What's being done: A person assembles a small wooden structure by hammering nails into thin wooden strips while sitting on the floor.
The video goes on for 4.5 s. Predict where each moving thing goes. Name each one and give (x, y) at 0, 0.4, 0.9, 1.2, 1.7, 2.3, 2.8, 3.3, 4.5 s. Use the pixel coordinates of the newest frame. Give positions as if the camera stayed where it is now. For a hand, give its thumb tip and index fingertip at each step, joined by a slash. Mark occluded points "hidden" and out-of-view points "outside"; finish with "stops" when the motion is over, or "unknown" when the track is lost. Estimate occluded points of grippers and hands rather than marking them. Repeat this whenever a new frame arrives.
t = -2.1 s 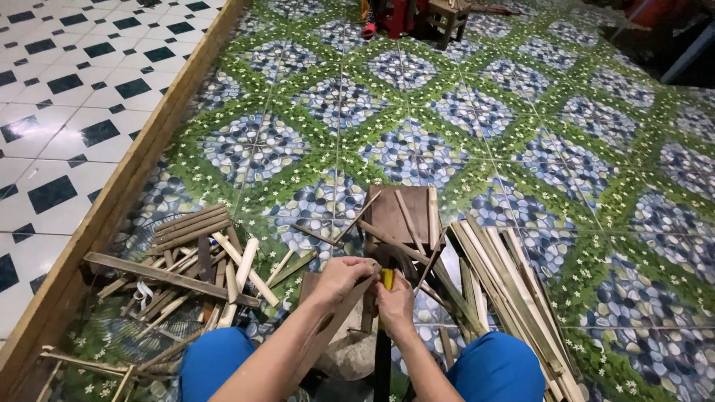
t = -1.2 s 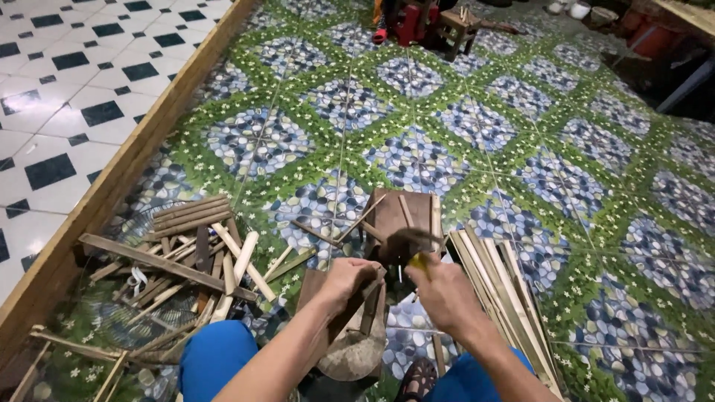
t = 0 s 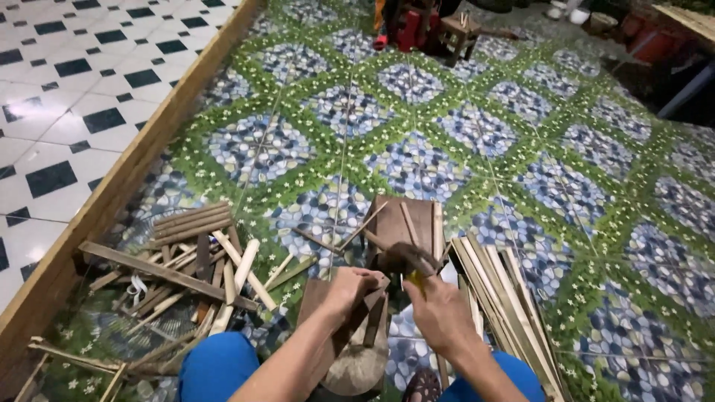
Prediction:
claw hammer with yellow and black handle: (421, 287) (414, 292) (420, 307) (394, 316) (394, 326) (392, 331) (391, 323) (396, 314) (442, 262)
long flat bamboo strip: (346, 326) (348, 328) (349, 332) (344, 331) (347, 328) (353, 340) (345, 345) (337, 339) (353, 317)
short thick bamboo piece: (374, 319) (373, 322) (375, 323) (375, 325) (369, 332) (373, 339) (370, 333) (371, 326) (379, 310)
left hand: (374, 280)/(380, 282) (380, 279)/(380, 280) (378, 287)/(383, 284) (373, 287)/(381, 279) (372, 294)/(382, 287) (379, 304)/(389, 289) (378, 296)/(392, 286) (378, 281)/(385, 274) (390, 277)/(394, 288)
right hand: (411, 284)/(408, 290) (408, 292)/(409, 284) (407, 293)/(400, 279) (389, 289)/(386, 288) (388, 295)/(384, 293) (389, 300)/(387, 296) (392, 292)/(387, 287) (385, 285)/(390, 288) (428, 258)/(422, 258)

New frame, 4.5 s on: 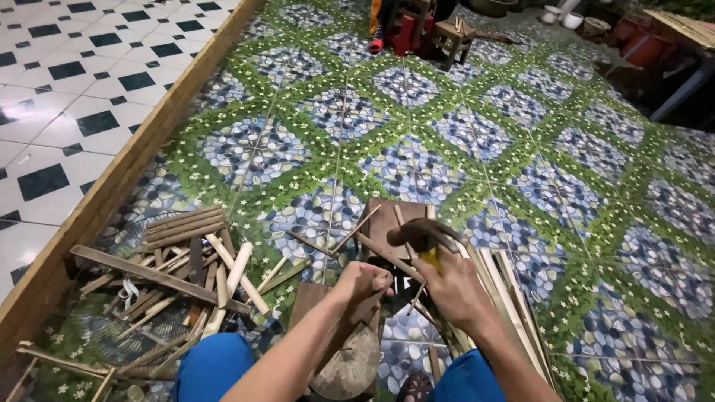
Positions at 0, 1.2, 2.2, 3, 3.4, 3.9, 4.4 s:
claw hammer with yellow and black handle: (435, 267) (442, 274) (430, 282) (437, 269) (446, 288) (461, 275) (450, 270)
left hand: (383, 281)/(387, 293) (390, 292)/(388, 278) (390, 281)/(391, 294) (385, 279)/(386, 276) (382, 282)/(391, 282) (389, 287)/(391, 281) (383, 285)/(381, 286)
right hand: (420, 263)/(415, 262) (420, 274)/(430, 282) (415, 284)/(414, 287) (418, 264)/(393, 240) (418, 275)/(428, 283) (436, 247)/(442, 254) (428, 257)/(425, 238)

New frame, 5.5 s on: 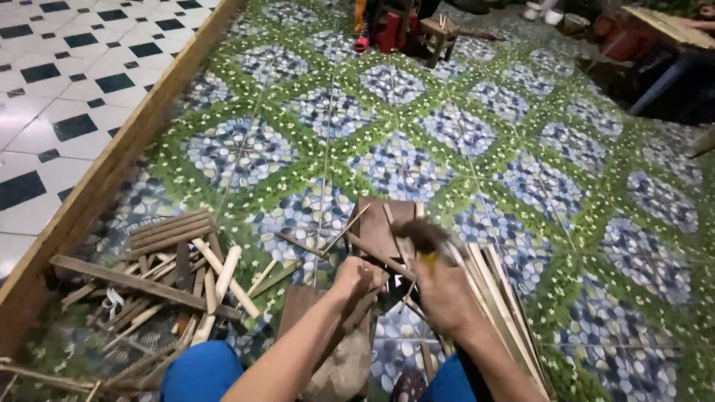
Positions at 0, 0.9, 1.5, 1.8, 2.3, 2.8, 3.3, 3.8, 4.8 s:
long flat bamboo strip: (346, 318) (304, 311) (313, 291) (325, 289) (337, 275) (341, 277) (340, 289) (345, 295) (354, 298)
short thick bamboo piece: (362, 310) (362, 311) (370, 319) (375, 315) (388, 304) (388, 297) (392, 291) (410, 292) (404, 287)
left hand: (376, 282)/(376, 292) (326, 283)/(334, 278) (265, 291)/(271, 286) (290, 318)/(291, 308) (301, 302)/(309, 300) (302, 304)/(308, 302) (304, 312)/(305, 308) (311, 319)/(313, 329) (324, 327)/(328, 336)
right hand: (411, 273)/(398, 263) (403, 341)/(414, 325) (369, 312)/(359, 304) (375, 312)/(367, 305) (386, 301)/(377, 288) (384, 299)/(377, 288) (382, 296)/(376, 286) (396, 282)/(398, 265) (395, 270)/(395, 266)

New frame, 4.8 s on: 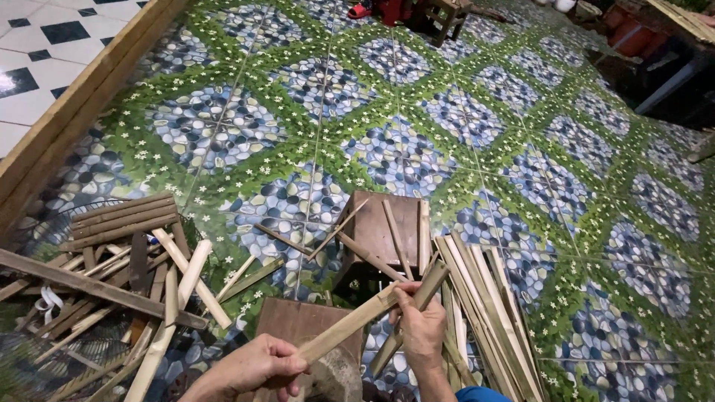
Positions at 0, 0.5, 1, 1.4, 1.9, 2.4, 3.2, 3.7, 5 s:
long flat bamboo strip: (344, 327) (358, 306) (348, 305) (330, 342) (291, 332) (289, 334) (294, 351) (292, 341) (291, 340)
short thick bamboo piece: (409, 318) (425, 306) (412, 314) (376, 324) (391, 326) (387, 326) (346, 337) (339, 325) (354, 333)
left hand: (304, 364)/(308, 376) (287, 323)/(293, 352) (280, 334)/(287, 347) (327, 350)/(325, 359) (304, 311)/(304, 321) (312, 315)/(309, 324) (324, 335)/(323, 339) (319, 317)/(317, 321) (320, 315)/(314, 330)
right hand: (399, 294)/(399, 289) (422, 282)/(424, 279) (407, 293)/(417, 288) (370, 306)/(377, 293) (416, 289)/(403, 282) (425, 290)/(408, 291) (357, 326)/(345, 333) (348, 327)/(330, 331) (351, 337)/(344, 315)

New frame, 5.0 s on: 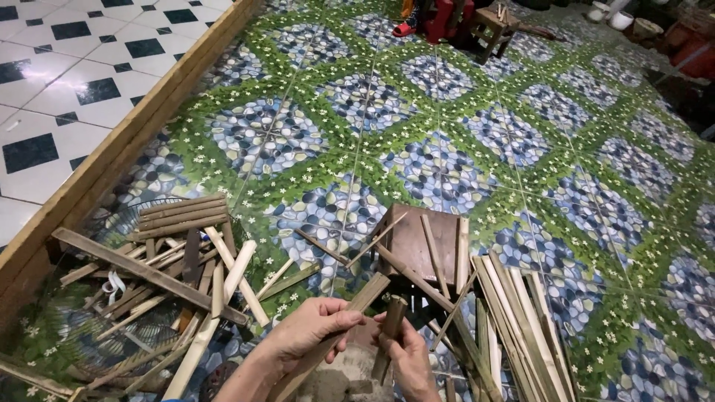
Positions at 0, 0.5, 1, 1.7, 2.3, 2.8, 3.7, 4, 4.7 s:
long flat bamboo strip: (332, 336) (343, 351) (342, 354) (342, 360) (348, 359) (358, 356) (352, 349) (362, 349) (361, 347)
short thick bamboo piece: (388, 338) (372, 362) (378, 357) (373, 361) (374, 363) (383, 369) (388, 366) stops
left hand: (359, 314)/(353, 329) (363, 334)/(368, 341) (369, 338)/(360, 345) (375, 336)/(373, 350) (387, 339)/(385, 344) (401, 333)/(405, 333) (390, 325)/(398, 326) (400, 325)/(405, 331) (399, 323)/(406, 325)
right hand: (385, 342)/(379, 320) (365, 348)/(364, 341) (371, 346)/(367, 340) (380, 355)/(377, 346) (384, 352)/(380, 350) (392, 356)/(386, 341) (387, 348)/(384, 340) (388, 343)/(385, 334) (388, 343)/(387, 329)

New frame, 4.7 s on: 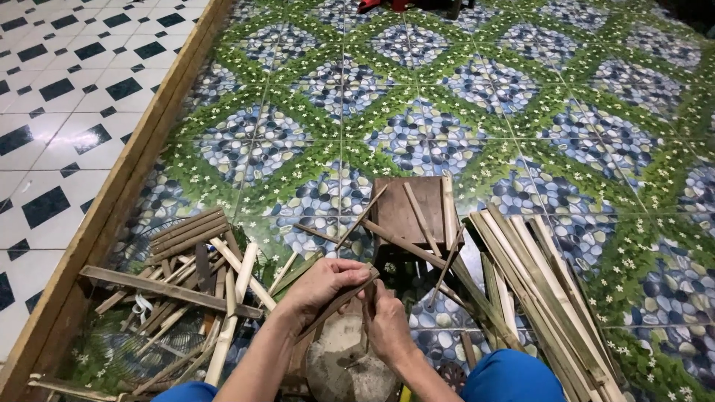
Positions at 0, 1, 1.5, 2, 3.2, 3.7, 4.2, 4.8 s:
claw hammer with yellow and black handle: (404, 394) (404, 394) (424, 355) (452, 301) (382, 301) (386, 291) (384, 288) (380, 286)
long flat bamboo strip: (333, 305) (330, 297) (344, 288) (319, 302) (320, 315) (311, 297) stops
short thick bamboo piece: (369, 316) (358, 302) (361, 291) (342, 308) (347, 323) (362, 314) (359, 307) (354, 302)
left hand: (363, 276)/(373, 277) (359, 275)/(367, 272) (356, 274)/(365, 277) (345, 274)/(356, 274) (348, 286)/(361, 284) (336, 260)/(346, 258) (353, 276)/(351, 276) (346, 284)/(349, 272)
right hand: (364, 297)/(362, 286) (447, 337)/(447, 342) unknown

